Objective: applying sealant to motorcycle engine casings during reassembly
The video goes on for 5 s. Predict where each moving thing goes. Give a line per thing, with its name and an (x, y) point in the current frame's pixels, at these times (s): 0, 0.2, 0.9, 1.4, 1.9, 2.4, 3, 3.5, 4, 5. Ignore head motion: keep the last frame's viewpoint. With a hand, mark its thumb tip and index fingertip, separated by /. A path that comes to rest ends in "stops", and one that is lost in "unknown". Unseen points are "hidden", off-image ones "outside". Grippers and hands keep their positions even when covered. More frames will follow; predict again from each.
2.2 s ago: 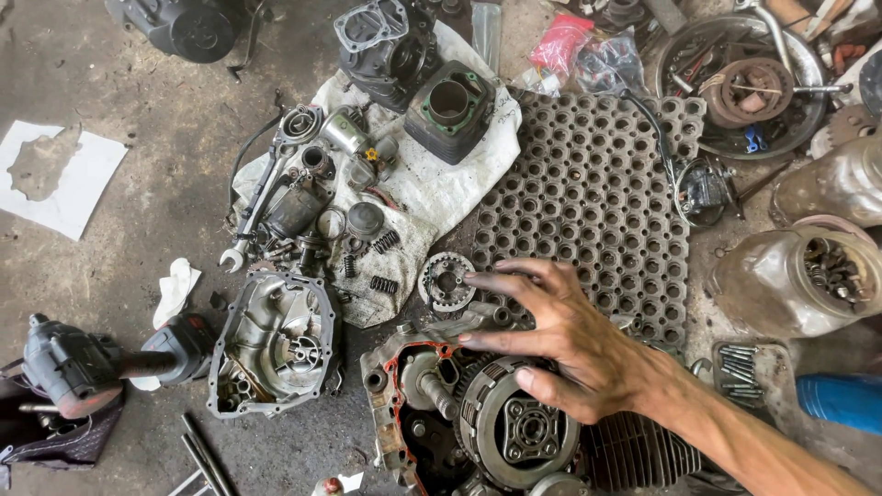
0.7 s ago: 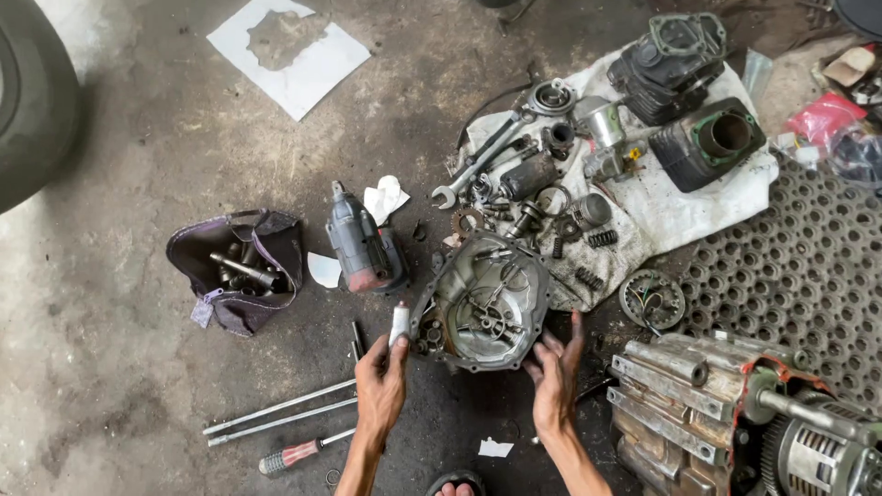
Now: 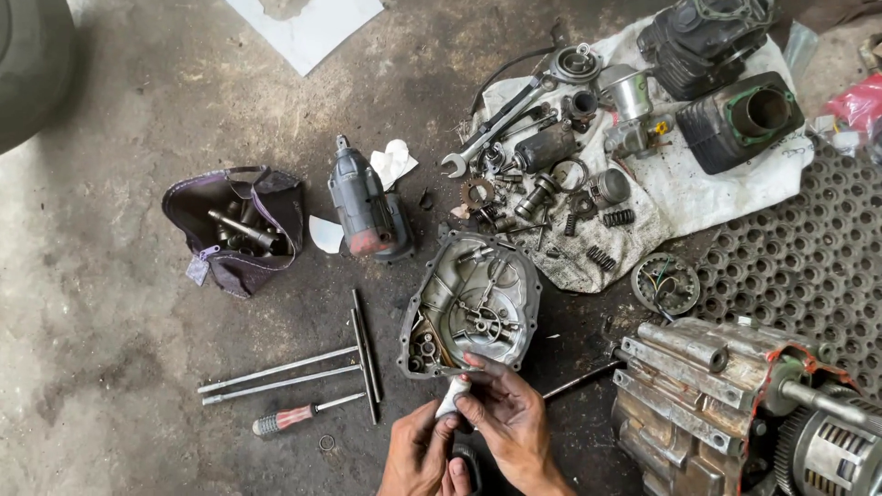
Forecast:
white sealant tube with red tip: (452, 397) (449, 403) (455, 403) (377, 361) (386, 352) stops
left hand: (453, 415)/(448, 433) (454, 418)/(450, 439) (448, 418)/(431, 448) (389, 377)/(398, 371) (390, 366)/(396, 357) (390, 363)/(395, 354) (389, 363)/(394, 354) (389, 361)/(396, 356) (388, 364)/(395, 347) (390, 364)/(399, 373)
right hand: (460, 405)/(469, 356) (457, 409)/(467, 369) (461, 413)/(467, 381) (534, 355)/(551, 302) (543, 339)/(544, 296) (539, 347)/(532, 311) (554, 358)/(534, 335) (542, 382)/(530, 345) (535, 403)/(525, 364) (483, 414)/(503, 368)

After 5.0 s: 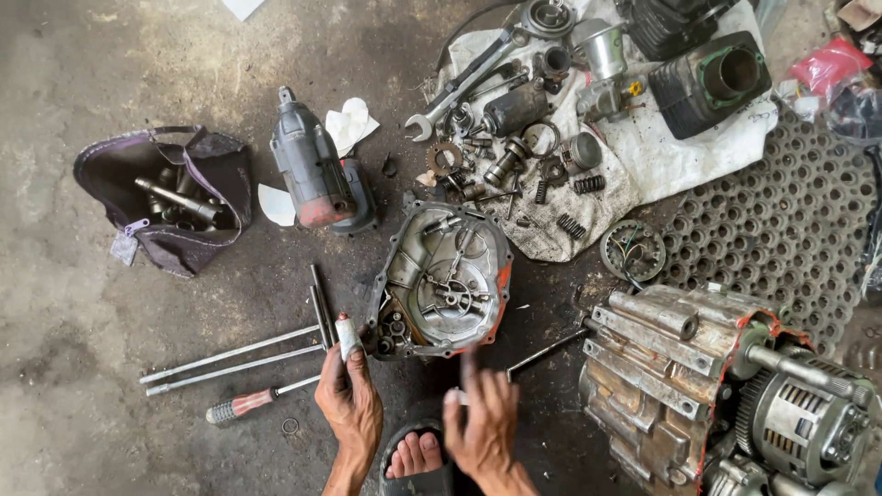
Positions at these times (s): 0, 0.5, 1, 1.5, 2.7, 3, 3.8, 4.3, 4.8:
white sealant tube with red tip: (347, 336) (347, 335) (348, 337) (350, 341) (446, 402) (407, 382) (396, 370) stops
left hand: (351, 347)/(361, 355) (351, 348)/(359, 327) (356, 351)/(361, 330) (355, 356)/(363, 335) (435, 415)/(440, 420) (413, 402)/(419, 407) (397, 385)/(404, 381) stops
right hand: (452, 392)/(472, 344) (459, 393)/(476, 345) (483, 388)/(490, 346) (479, 382)/(485, 338) (459, 411)/(458, 377) (483, 405)/(479, 371) (500, 380)/(472, 352) (502, 373)/(494, 338) (483, 398)/(466, 372)

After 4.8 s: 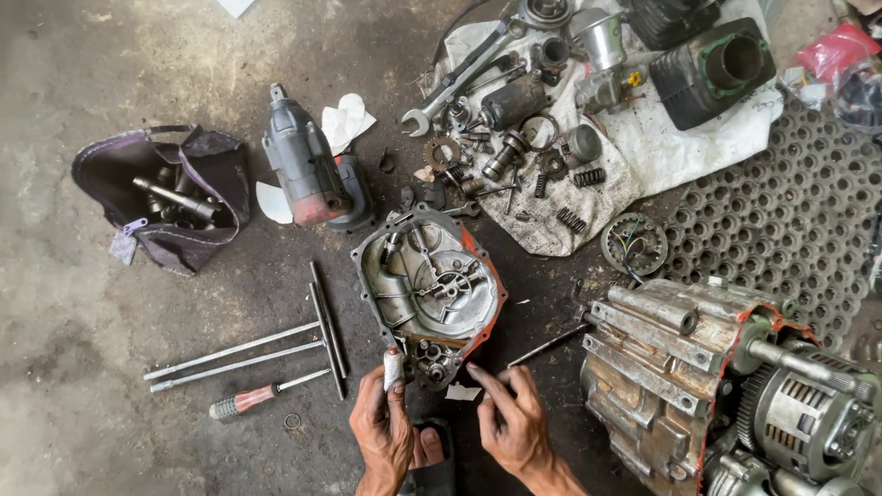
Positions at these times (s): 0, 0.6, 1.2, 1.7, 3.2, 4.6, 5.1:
white sealant tube with red tip: (393, 369) (411, 375) (436, 389) (430, 367) (459, 385) (402, 352) (406, 347)
left hand: (392, 381)/(401, 376) (410, 389)/(420, 370) (432, 403)/(442, 393) (431, 385)/(436, 385) (450, 396)/(451, 397) (403, 368)/(406, 389) (408, 363)/(408, 385)
right hand: (484, 392)/(466, 366) (477, 413)/(463, 372) (480, 407)/(496, 364) (466, 419)/(482, 368) (470, 409)/(499, 352) (521, 367)/(522, 339) (508, 372)/(512, 344)

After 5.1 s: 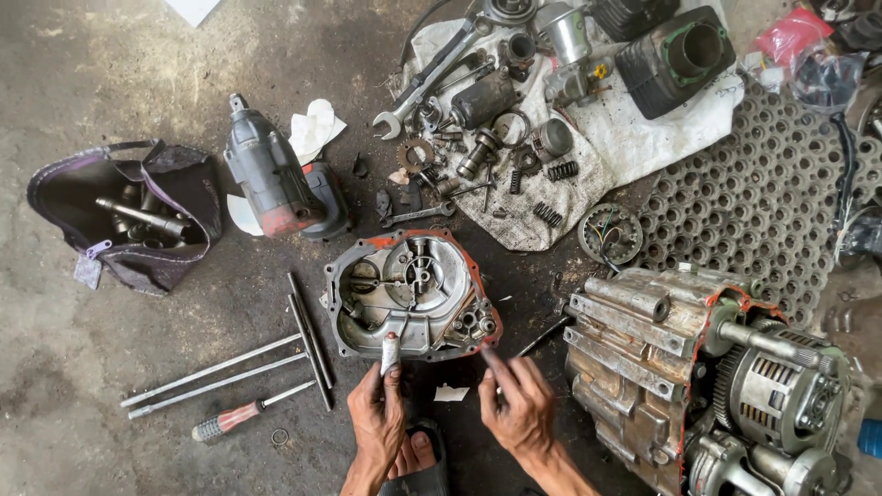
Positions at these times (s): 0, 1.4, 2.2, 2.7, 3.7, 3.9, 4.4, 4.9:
white sealant tube with red tip: (390, 353) (398, 352) (385, 347) (378, 350) (370, 349) (377, 352) stops
left hand: (393, 368)/(395, 391) (401, 371)/(400, 393) (386, 366)/(386, 392) (381, 366)/(383, 391) (374, 364)/(378, 387) (381, 365)/(383, 389) stops
right hand: (493, 370)/(495, 342) (445, 397)/(447, 354) (499, 360)/(507, 333) (516, 340)/(496, 312) (504, 369)/(494, 333) (495, 374)/(489, 337) (493, 370)/(497, 328) (479, 395)/(485, 356)

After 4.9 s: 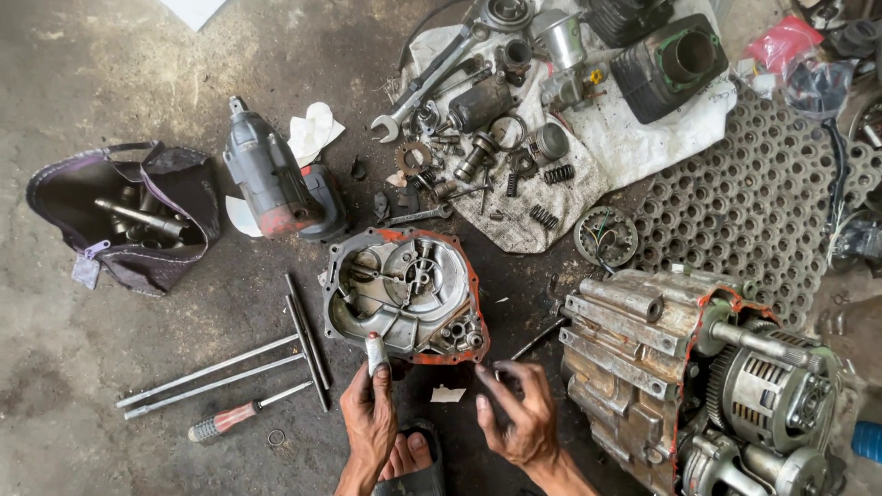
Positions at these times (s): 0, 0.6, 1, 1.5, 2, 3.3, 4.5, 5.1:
left hand: (381, 369)/(393, 381) (388, 371)/(400, 382) (390, 371)/(405, 375) (394, 372)/(409, 380) (389, 370)/(405, 367) (383, 369)/(398, 375) (384, 371)/(400, 366) (392, 371)/(405, 380)
right hand: (476, 396)/(481, 357) (461, 411)/(466, 365) (469, 389)/(474, 351) (480, 380)/(488, 336) (504, 385)/(490, 340) (508, 364)/(511, 327) (493, 395)/(479, 363) (447, 389)/(459, 347)

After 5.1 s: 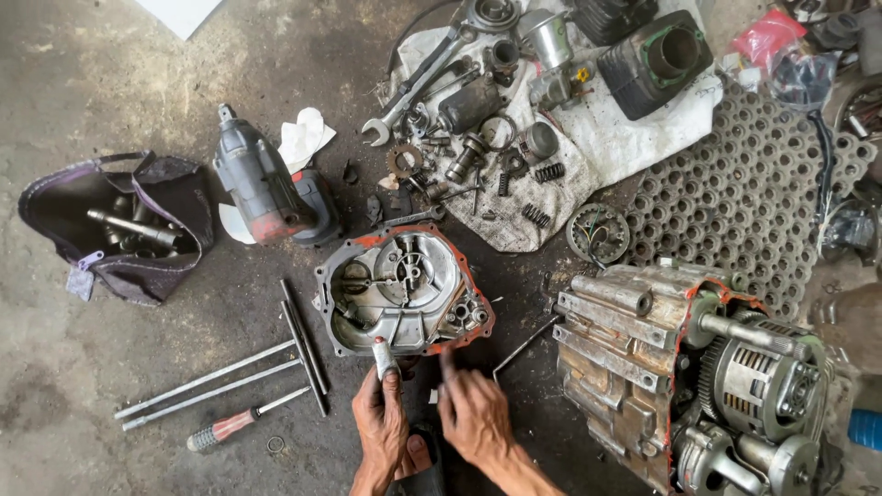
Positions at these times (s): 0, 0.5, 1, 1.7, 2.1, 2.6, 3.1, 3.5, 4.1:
white sealant tube with red tip: (383, 358) (385, 357) (332, 346) (403, 391) (395, 387) (329, 360) stops
left hand: (390, 372)/(403, 381) (390, 372)/(398, 387) (338, 361)/(352, 356) (395, 406)/(400, 416) (387, 403)/(392, 414) (334, 375)/(346, 359) (333, 372)/(353, 371) (332, 372)/(353, 362) (330, 371)/(349, 358)
right hand: (445, 388)/(456, 347) (430, 396)/(422, 351) (475, 369)/(504, 314) (415, 397)/(418, 360) (420, 401)/(414, 376) (444, 400)/(426, 350) (441, 394)/(428, 357) (432, 385)/(400, 351) (424, 386)/(398, 353)

